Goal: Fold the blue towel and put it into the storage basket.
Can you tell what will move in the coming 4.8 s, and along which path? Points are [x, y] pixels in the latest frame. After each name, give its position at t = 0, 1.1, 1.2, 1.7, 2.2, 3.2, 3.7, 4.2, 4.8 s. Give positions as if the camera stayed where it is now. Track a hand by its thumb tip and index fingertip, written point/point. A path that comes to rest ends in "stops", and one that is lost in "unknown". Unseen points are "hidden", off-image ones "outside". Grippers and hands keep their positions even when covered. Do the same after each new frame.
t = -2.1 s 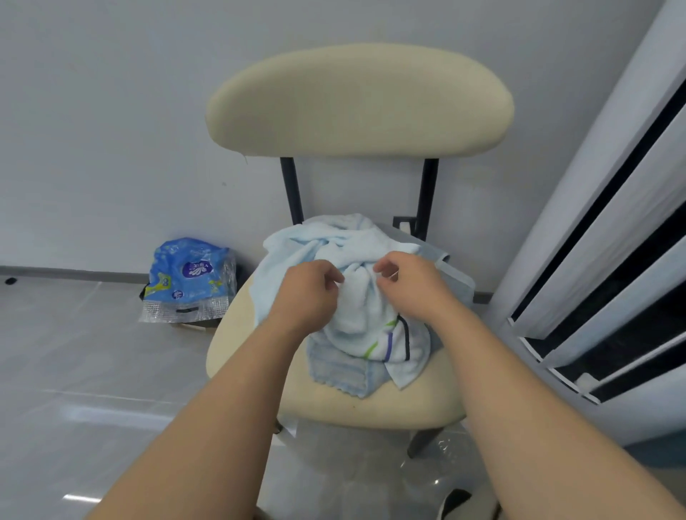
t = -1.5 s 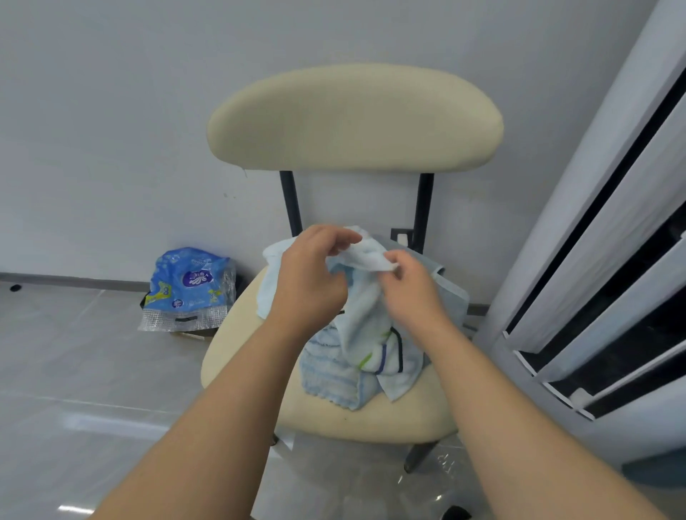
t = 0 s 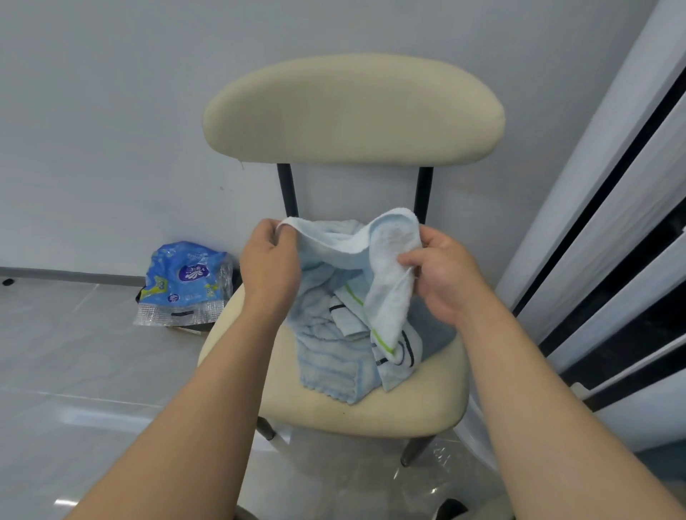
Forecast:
light blue towel with black, purple and green stripes: [375, 273] [355, 262] [343, 263] [350, 271] [352, 275] [347, 273] [347, 273] [341, 273] [349, 286]
left hand: [284, 225]/[288, 244] [330, 253]/[330, 263] [321, 254]/[328, 255] [305, 270]/[292, 247] [310, 278]/[320, 257] [295, 264]/[292, 236] [297, 275]/[313, 222] [302, 241]/[275, 236] [346, 239]/[334, 232]
right hand: [399, 261]/[387, 236] [372, 239]/[400, 208] [346, 286]/[363, 223] [403, 218]/[377, 234] [391, 248]/[390, 236] [414, 236]/[414, 233] [391, 248]/[408, 242] [378, 254]/[376, 243] [352, 260]/[357, 263]

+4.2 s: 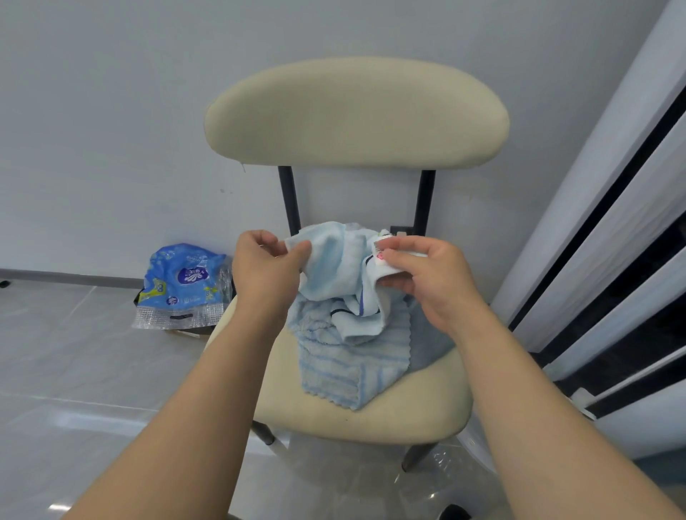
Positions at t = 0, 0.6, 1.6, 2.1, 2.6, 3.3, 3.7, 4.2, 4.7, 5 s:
light blue towel with black, purple and green stripes: [345, 277] [353, 290] [357, 294] [361, 295] [374, 276] [401, 256] [406, 259] [429, 287] [436, 298] [424, 294]
left hand: [306, 244]/[279, 240] [350, 243]/[339, 235] [357, 251]/[328, 246] [352, 255]/[344, 250] [364, 270]/[360, 259] [352, 205]/[319, 211] [301, 226]/[303, 222] [363, 275]/[347, 307] [368, 342]/[381, 315] [325, 319]/[343, 322]
right hand: [382, 258]/[380, 247] [357, 264]/[362, 267] [367, 243]/[358, 239] [362, 246]/[360, 231] [388, 214]/[382, 214] [483, 146]/[478, 147] [517, 122]/[501, 124] [509, 152]/[494, 149] [532, 155]/[518, 155] [530, 162]/[520, 159]

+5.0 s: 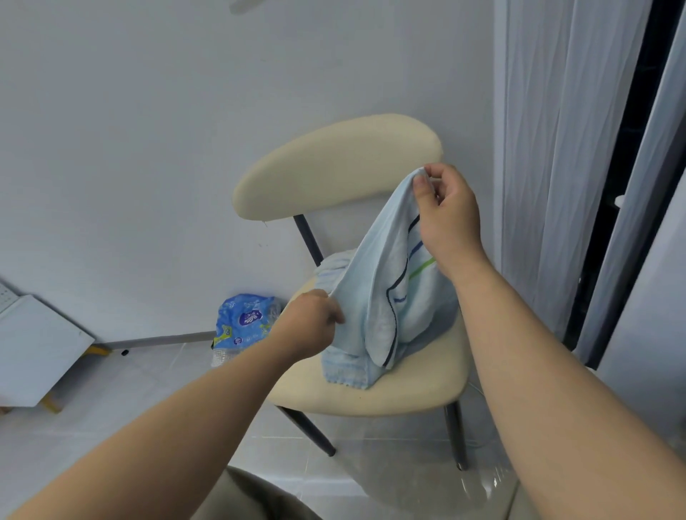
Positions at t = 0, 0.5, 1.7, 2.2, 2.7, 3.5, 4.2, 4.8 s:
light blue towel with black, purple and green stripes: [386, 284] [398, 287] [342, 258] [298, 271] [306, 329] [316, 295] [296, 253] [304, 273]
left hand: [326, 318]/[342, 320] [390, 350]/[377, 339] [205, 221]/[209, 219] [138, 223]/[159, 214] [180, 287]/[194, 285] [164, 232]/[178, 233] [153, 194]/[167, 192] [142, 202]/[158, 199]
right hand: [420, 176]/[417, 174] [423, 180]/[420, 179] [431, 158]/[424, 152] [387, 134]/[381, 132] [377, 190]/[365, 189] [424, 130]/[417, 134] [393, 100]/[384, 106] [422, 79]/[426, 109]

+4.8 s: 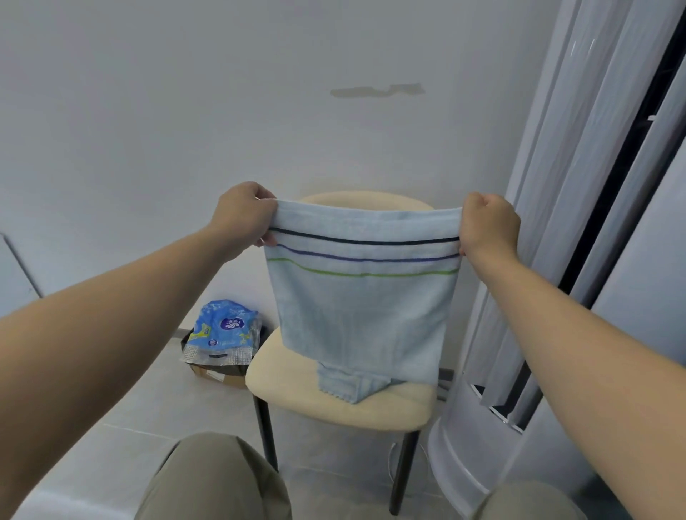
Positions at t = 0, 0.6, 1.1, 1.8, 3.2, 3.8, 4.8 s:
light blue towel with black, purple and green stripes: [364, 292] [354, 249] [351, 287] [351, 314] [350, 361] [346, 405] [343, 387]
left hand: [265, 208]/[273, 209] [269, 174]/[281, 176] [260, 220]/[272, 222] [268, 237]/[270, 232] [268, 365]/[275, 371] [238, 417]/[246, 420] [267, 369]/[276, 369]
right hand: [477, 204]/[474, 220] [446, 201]/[435, 190] [434, 236]/[438, 235] [428, 248]/[439, 241] [436, 387]/[443, 374] [454, 418]/[451, 401] [416, 376]/[420, 368]

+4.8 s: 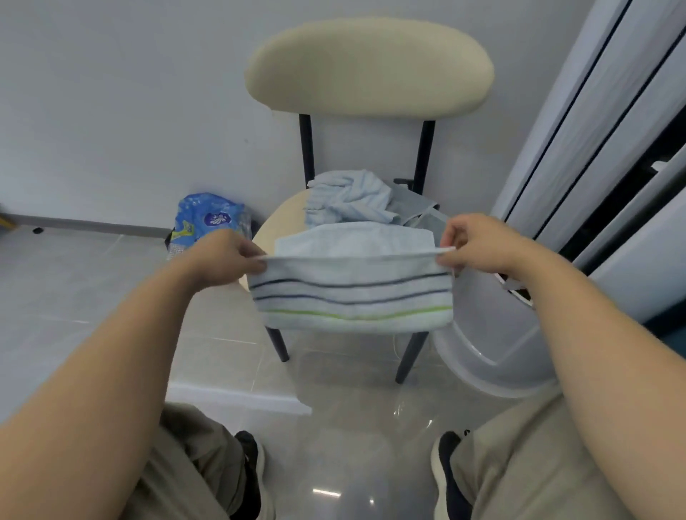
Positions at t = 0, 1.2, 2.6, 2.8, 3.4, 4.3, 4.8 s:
light blue towel with black, purple and green stripes: [354, 281] [356, 274] [355, 234] [350, 224] [350, 210] [355, 248] [354, 250]
left hand: [260, 266]/[270, 266] [284, 245]/[281, 244] [243, 193]/[257, 197] [244, 186]/[235, 187] [257, 174]/[263, 173] [281, 205]/[275, 200] [354, 260]/[346, 236]
right hand: [442, 265]/[448, 255] [426, 236]/[420, 228] [462, 202]/[466, 207] [458, 190]/[471, 178] [447, 171]/[448, 162] [428, 199]/[433, 200] [365, 254]/[373, 229]

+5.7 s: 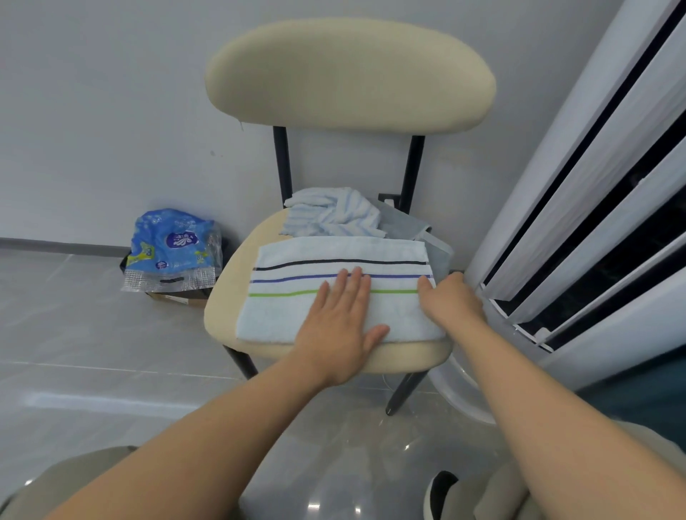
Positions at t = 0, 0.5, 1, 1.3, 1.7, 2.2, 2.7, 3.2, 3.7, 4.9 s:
light blue towel with black, purple and green stripes: [341, 289] [340, 288] [339, 279] [311, 277] [295, 278] [294, 284] [286, 286] [291, 281] [279, 268] [342, 261]
left hand: [384, 322]/[364, 274] [386, 312]/[358, 265] [336, 245]/[354, 251] [289, 202]/[344, 232] [303, 252]/[305, 263] [278, 240]/[282, 255] [266, 255]/[250, 269] [279, 289]/[287, 285] [271, 320]/[274, 298] [340, 242]/[294, 243]
right hand: [424, 276]/[449, 286] [406, 267]/[410, 278] [360, 239]/[376, 262] [301, 253]/[316, 269] [273, 282]/[268, 275] [311, 265]/[315, 255] [288, 344]/[291, 286] [312, 340]/[311, 307] [296, 283]/[283, 266] [417, 211]/[397, 223]

